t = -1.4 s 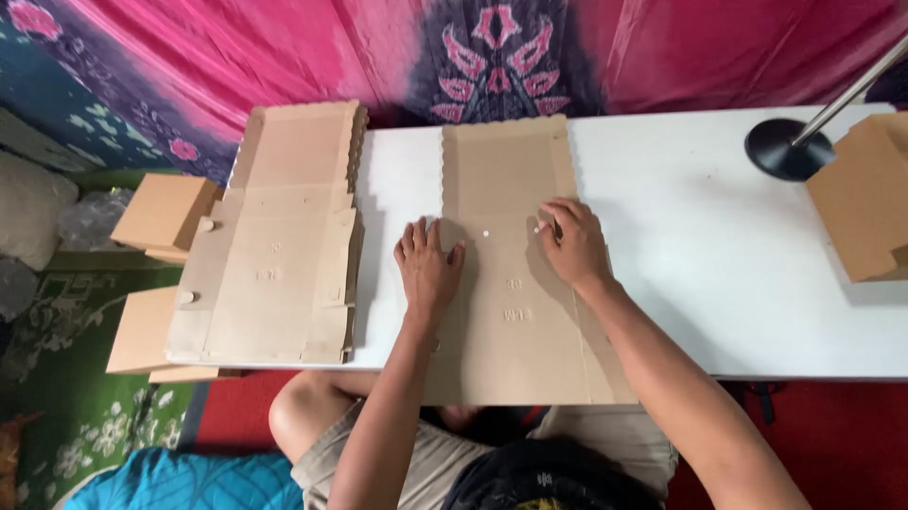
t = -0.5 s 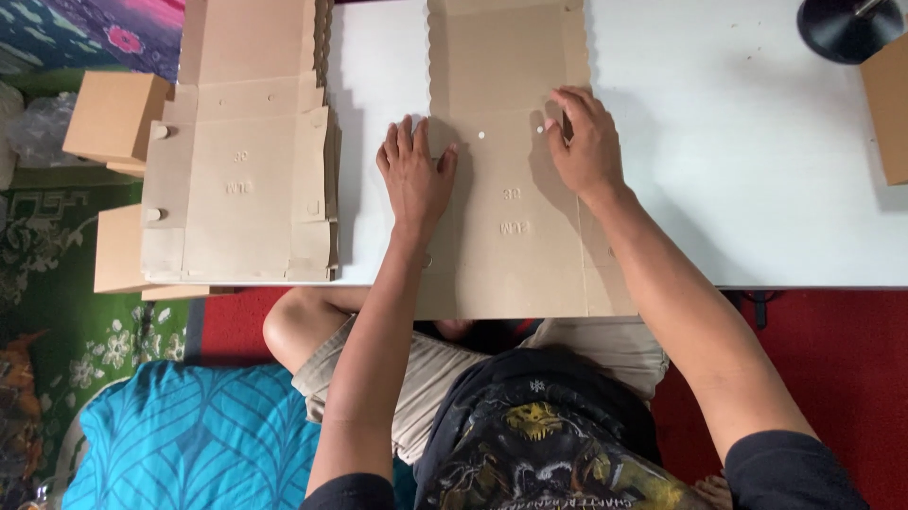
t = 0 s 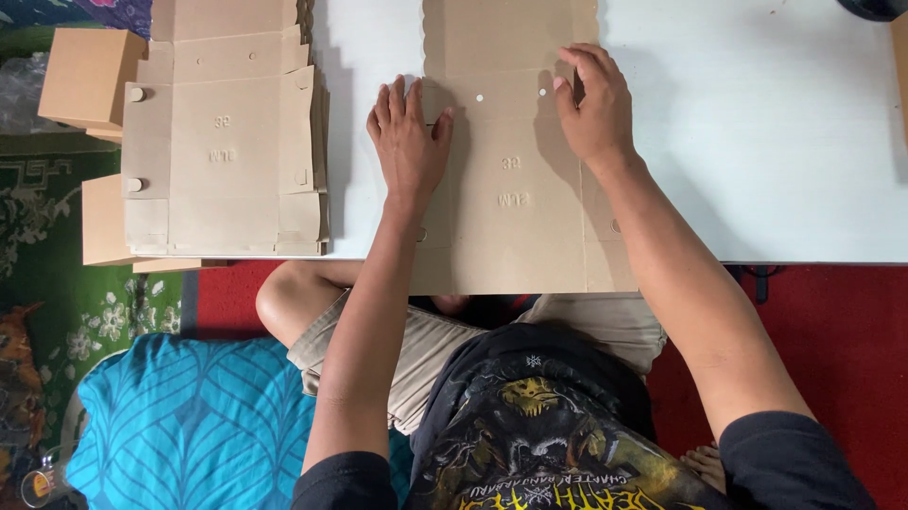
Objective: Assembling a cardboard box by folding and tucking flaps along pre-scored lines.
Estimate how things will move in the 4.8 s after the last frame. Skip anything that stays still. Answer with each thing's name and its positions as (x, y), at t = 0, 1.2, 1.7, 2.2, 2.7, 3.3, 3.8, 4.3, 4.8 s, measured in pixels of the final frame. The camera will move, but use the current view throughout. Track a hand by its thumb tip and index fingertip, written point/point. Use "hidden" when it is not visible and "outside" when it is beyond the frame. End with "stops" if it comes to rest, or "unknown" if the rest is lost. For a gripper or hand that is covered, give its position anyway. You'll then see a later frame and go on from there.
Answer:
left hand: (446, 109)/(418, 82) (444, 110)/(418, 81) (445, 107)/(417, 81) (444, 106)/(416, 81) (445, 109)/(417, 85) (444, 108)/(419, 83) (447, 70)/(415, 48) (481, 83)/(465, 56) (445, 76)/(444, 55)
right hand: (565, 78)/(561, 51) (573, 73)/(569, 50) (565, 69)/(566, 48) (564, 67)/(563, 47) (568, 73)/(568, 52) (570, 72)/(569, 50) (577, 24)/(598, 0) (533, 40)/(542, 22) (579, 22)/(563, 13)

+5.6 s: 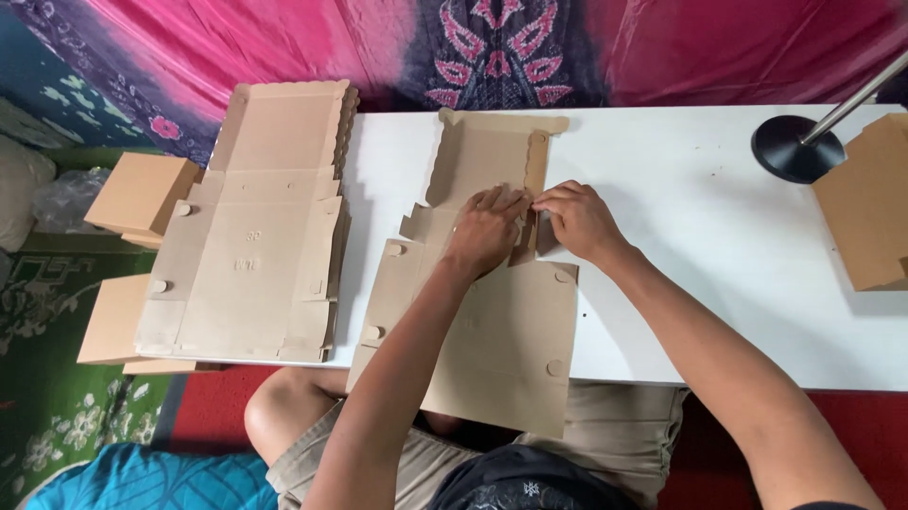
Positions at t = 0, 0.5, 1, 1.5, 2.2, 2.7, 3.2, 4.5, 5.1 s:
right hand: (554, 207)/(537, 209) (548, 159)/(533, 151) (557, 203)/(538, 198) (556, 174)/(539, 163) (552, 164)/(533, 158) (555, 191)/(537, 186) (553, 176)/(534, 164) (551, 173)/(534, 165) (553, 208)/(540, 202)

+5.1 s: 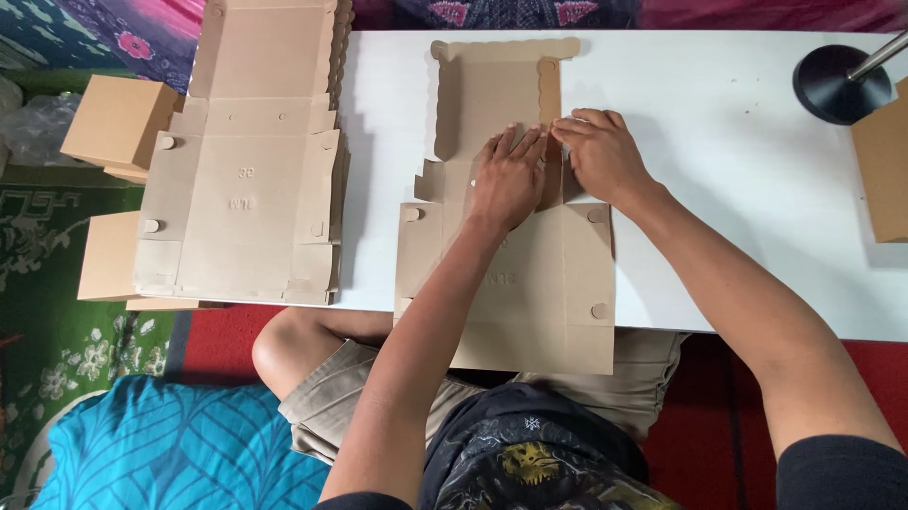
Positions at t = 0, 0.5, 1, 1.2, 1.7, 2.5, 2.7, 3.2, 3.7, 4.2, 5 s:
left hand: (534, 166)/(544, 137) (538, 164)/(545, 135) (534, 162)/(545, 128) (503, 152)/(513, 114) (469, 151)/(462, 114) (473, 175)/(469, 148) (473, 174)/(469, 147) (460, 169)/(465, 145) (473, 94)/(477, 78) (462, 142)/(469, 123) (461, 155)/(463, 132)
right hand: (571, 145)/(557, 138) (560, 95)/(544, 76) (547, 106)/(550, 91) (529, 105)/(552, 74) (577, 96)/(573, 68) (470, 113)/(456, 100) (464, 93)/(457, 90) (496, 162)/(472, 145) (481, 169)/(471, 144) stops

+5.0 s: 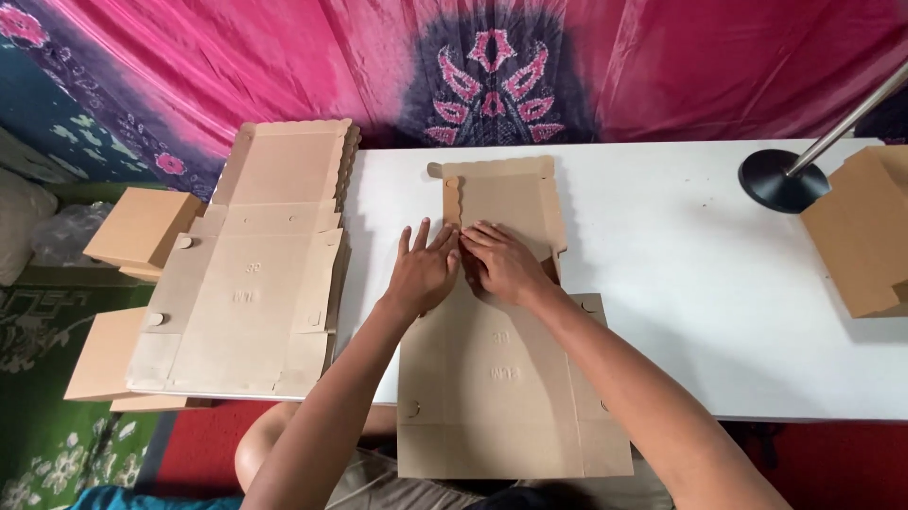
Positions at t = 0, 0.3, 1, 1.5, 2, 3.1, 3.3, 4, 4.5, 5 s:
left hand: (455, 254)/(457, 234) (460, 205)/(459, 188) (455, 257)/(455, 236) (454, 234)/(454, 216) (452, 234)/(454, 217) (467, 215)/(466, 193) (465, 243)/(466, 218) (434, 252)/(441, 228) (432, 217)/(415, 191) (426, 195)/(417, 176)
right hand: (476, 266)/(460, 241) (475, 258)/(467, 253) (474, 266)/(460, 247) (470, 263)/(468, 255) (472, 265)/(469, 256) (481, 257)/(477, 252) (488, 238)/(485, 234) (523, 218)/(515, 217) (540, 183)/(542, 171) (543, 174)/(549, 148)

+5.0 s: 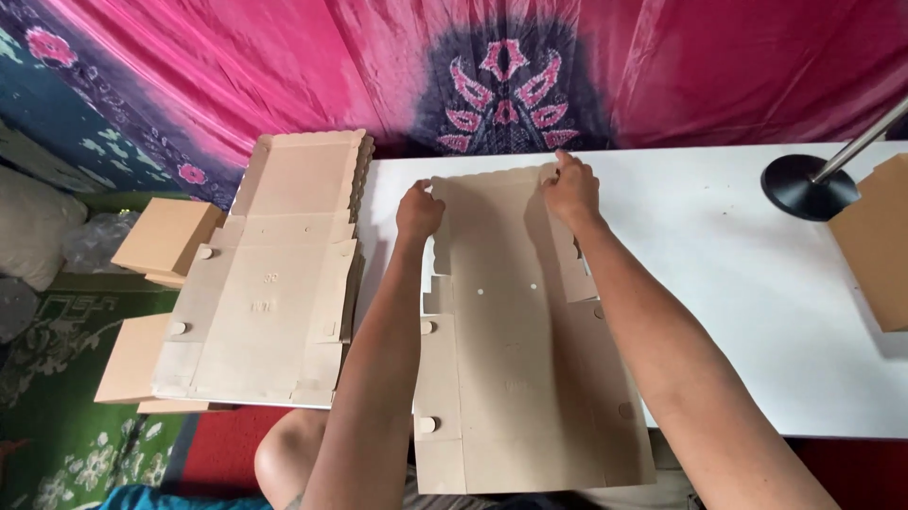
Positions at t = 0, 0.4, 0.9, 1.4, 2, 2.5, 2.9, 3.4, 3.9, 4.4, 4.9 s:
flat brown cardboard box blank with scalloped edges: (509, 310) (499, 323) (498, 326) (507, 332) (511, 333) (512, 332) (514, 330) (504, 340) (505, 341) (508, 337) (506, 332)
left hand: (437, 202)/(428, 183) (433, 207)/(442, 186) (441, 201)/(443, 191) (442, 207)/(445, 186) (438, 197)/(445, 189) (431, 202)/(442, 194) (450, 219)/(458, 205) (495, 237)/(485, 207) (493, 231)/(481, 207) (457, 228)/(442, 205) (492, 231)/(487, 205)
right hand: (554, 179)/(560, 153) (536, 173)/(541, 158) (543, 170)/(542, 170) (536, 189)/(542, 178) (558, 186)/(547, 180) (546, 188)/(538, 184) (535, 206)/(528, 202) (513, 221)/(506, 206) (517, 226)/(506, 203) (524, 225)/(516, 203) (496, 228)/(491, 209)

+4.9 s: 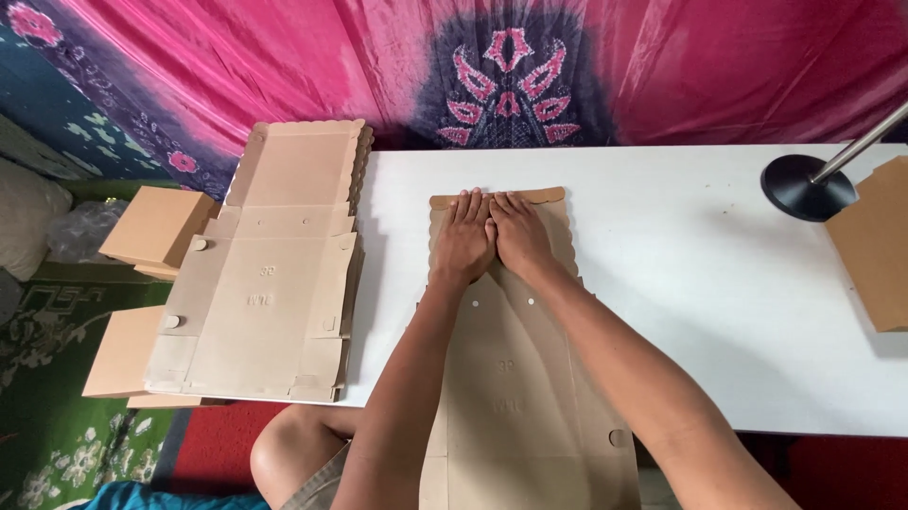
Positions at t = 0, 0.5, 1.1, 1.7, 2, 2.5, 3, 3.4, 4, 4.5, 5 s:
left hand: (491, 225)/(486, 199) (489, 222)/(487, 198) (487, 221)/(484, 198) (486, 221)/(486, 198) (487, 222)/(485, 199) (486, 222)/(483, 199) (504, 211)/(503, 199) (473, 221)/(471, 203) (511, 221)/(505, 201) (472, 216)/(462, 199) (473, 219)/(469, 198)
right hand: (495, 222)/(490, 203) (523, 218)/(516, 196) (535, 216)/(532, 190) (530, 215)/(522, 195) (511, 222)/(503, 201) (488, 221)/(492, 199) (536, 223)/(534, 194) stops

